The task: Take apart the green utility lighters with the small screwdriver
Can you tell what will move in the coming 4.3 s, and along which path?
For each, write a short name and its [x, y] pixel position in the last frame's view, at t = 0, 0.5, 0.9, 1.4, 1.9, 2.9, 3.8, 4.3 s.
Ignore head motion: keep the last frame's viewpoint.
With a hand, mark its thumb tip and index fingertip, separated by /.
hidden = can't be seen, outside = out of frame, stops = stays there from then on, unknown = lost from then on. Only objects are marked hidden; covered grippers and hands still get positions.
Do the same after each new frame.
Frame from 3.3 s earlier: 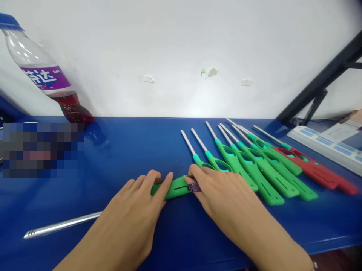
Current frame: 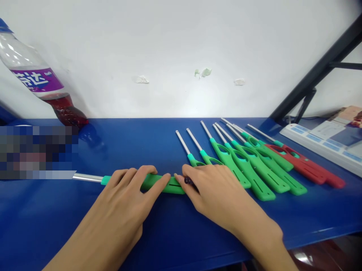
small screwdriver with clear purple handle: [187, 180] [186, 182] [188, 178] [189, 196] [195, 209] [220, 176] [193, 174] [188, 178]
green utility lighter body: [164, 184] [164, 183] [165, 184] [164, 186] [164, 183] [166, 186] [163, 185] [156, 177]
left hand: [128, 195]/[167, 176] [128, 195]/[168, 176] [128, 196]/[166, 177] [157, 191]/[169, 177] [156, 192]/[166, 195] [159, 195]/[167, 202] [149, 191]/[160, 178] [131, 182]/[140, 166]
right hand: [182, 177]/[190, 188] [187, 179]/[190, 189] [185, 175]/[186, 181] [173, 180]/[174, 188] [167, 186]/[169, 193] [190, 151]/[212, 182] [175, 172]/[178, 170] [176, 170]/[180, 179]

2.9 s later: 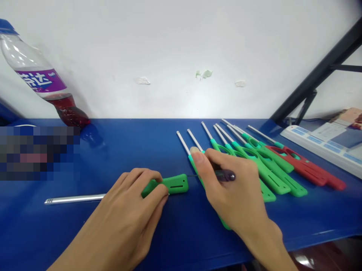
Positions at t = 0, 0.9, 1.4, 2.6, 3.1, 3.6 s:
small screwdriver with clear purple handle: [221, 176] [193, 174] [189, 178] [182, 193] stops
green utility lighter body: [167, 186] [164, 186] [157, 177] [192, 177] [186, 178] [183, 194]
left hand: [160, 195]/[168, 202] [150, 191]/[161, 178] [132, 182]/[141, 166] [132, 194]/[152, 177] [132, 200]/[147, 182] [132, 196]/[158, 178]
right hand: [191, 152]/[212, 183] [176, 172]/[179, 170] [177, 170]/[181, 179] [203, 163]/[215, 171] [201, 175]/[204, 172] [164, 220]/[167, 192]

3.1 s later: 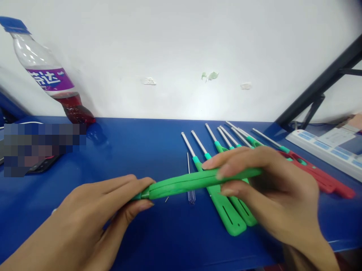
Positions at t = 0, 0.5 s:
green utility lighter body: [195, 181] [190, 197]
left hand: [140, 201]/[154, 183] [139, 197]/[165, 180]
right hand: [212, 179]/[216, 176] [172, 223]/[174, 194]

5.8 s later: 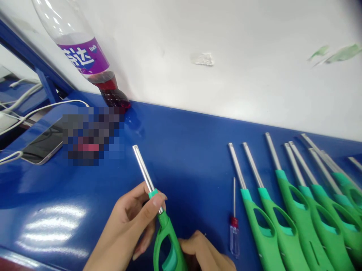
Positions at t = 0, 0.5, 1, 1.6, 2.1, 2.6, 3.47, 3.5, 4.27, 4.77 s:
green utility lighter body: [170, 248] [173, 245] [176, 242] [179, 204] [185, 204] [186, 205] [190, 205] [190, 205] [196, 206] [192, 206]
green lighter casing cover: hidden hidden hidden [180, 200] [212, 167] [209, 169] stops
metal lighter nozzle tube with wires: hidden hidden hidden hidden [99, 209] [104, 206] [123, 201] stops
clear lighter fuel tank: hidden hidden hidden hidden [202, 199] [199, 201] [199, 198] [199, 198] [217, 188] [200, 201]
teal plastic lighter trigger: hidden hidden hidden hidden [173, 206] [173, 206] [170, 180] [171, 180] [165, 184] [165, 184]
left hand: [164, 194]/[166, 206] [130, 221]/[132, 218] [130, 226]/[152, 214] [145, 203]/[152, 190] [153, 205]/[167, 199] [156, 200]/[165, 201] [174, 195]/[185, 200] [174, 195]/[185, 200] [167, 202]/[181, 206] [179, 203]/[186, 201]

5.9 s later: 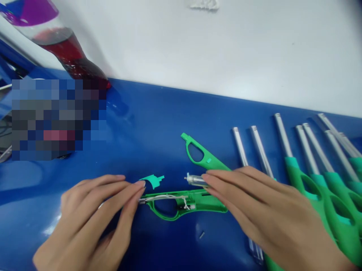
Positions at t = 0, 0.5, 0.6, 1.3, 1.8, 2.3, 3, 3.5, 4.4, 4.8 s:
green utility lighter body: [187, 203] [185, 205] [185, 206] [186, 203] [182, 194] [197, 186] [218, 107] [212, 104] stops
green lighter casing cover: [208, 159] [208, 159] [208, 159] [208, 159] [208, 159] [208, 159] [208, 159] [207, 168] [213, 114] [225, 107]
metal lighter nozzle tube with wires: [141, 200] [112, 207] [112, 208] [129, 136] [140, 90] [154, 91] [158, 88] stops
left hand: [132, 190]/[146, 187] [128, 206]/[141, 201] [125, 207]/[141, 202] unknown
right hand: [230, 194]/[205, 183] [206, 211]/[199, 196] [206, 213]/[199, 197] [202, 211]/[199, 198] [197, 207]/[202, 194] [228, 215]/[220, 193] [234, 109]/[237, 104] [205, 166]/[216, 149] [223, 129]/[224, 112] [225, 112]/[229, 102]

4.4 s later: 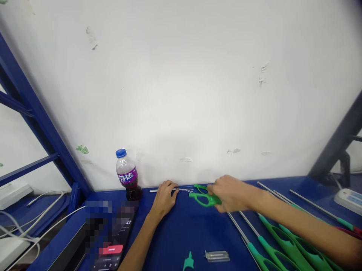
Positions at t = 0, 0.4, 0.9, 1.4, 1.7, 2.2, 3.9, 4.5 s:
green lighter casing cover: [209, 199] [214, 192] [210, 190] stops
clear lighter fuel tank: [217, 256] [217, 256] [217, 256] [217, 256] [217, 256] [217, 256] [184, 254] [184, 252]
teal plastic lighter trigger: [188, 262] [188, 262] [188, 262] [188, 262] [188, 262] [188, 262] [186, 270] [184, 270]
left hand: [180, 191]/[178, 185] [181, 190]/[178, 184] [181, 189]/[178, 184] [180, 189]/[178, 183] [180, 188]/[178, 182] [176, 184]/[173, 178] stops
right hand: [217, 208]/[214, 197] [215, 195]/[214, 188] [214, 192]/[212, 185] [226, 182]/[222, 176] [279, 190]/[266, 183] [334, 211]/[314, 202] [192, 242]/[179, 223] [216, 227]/[202, 231]

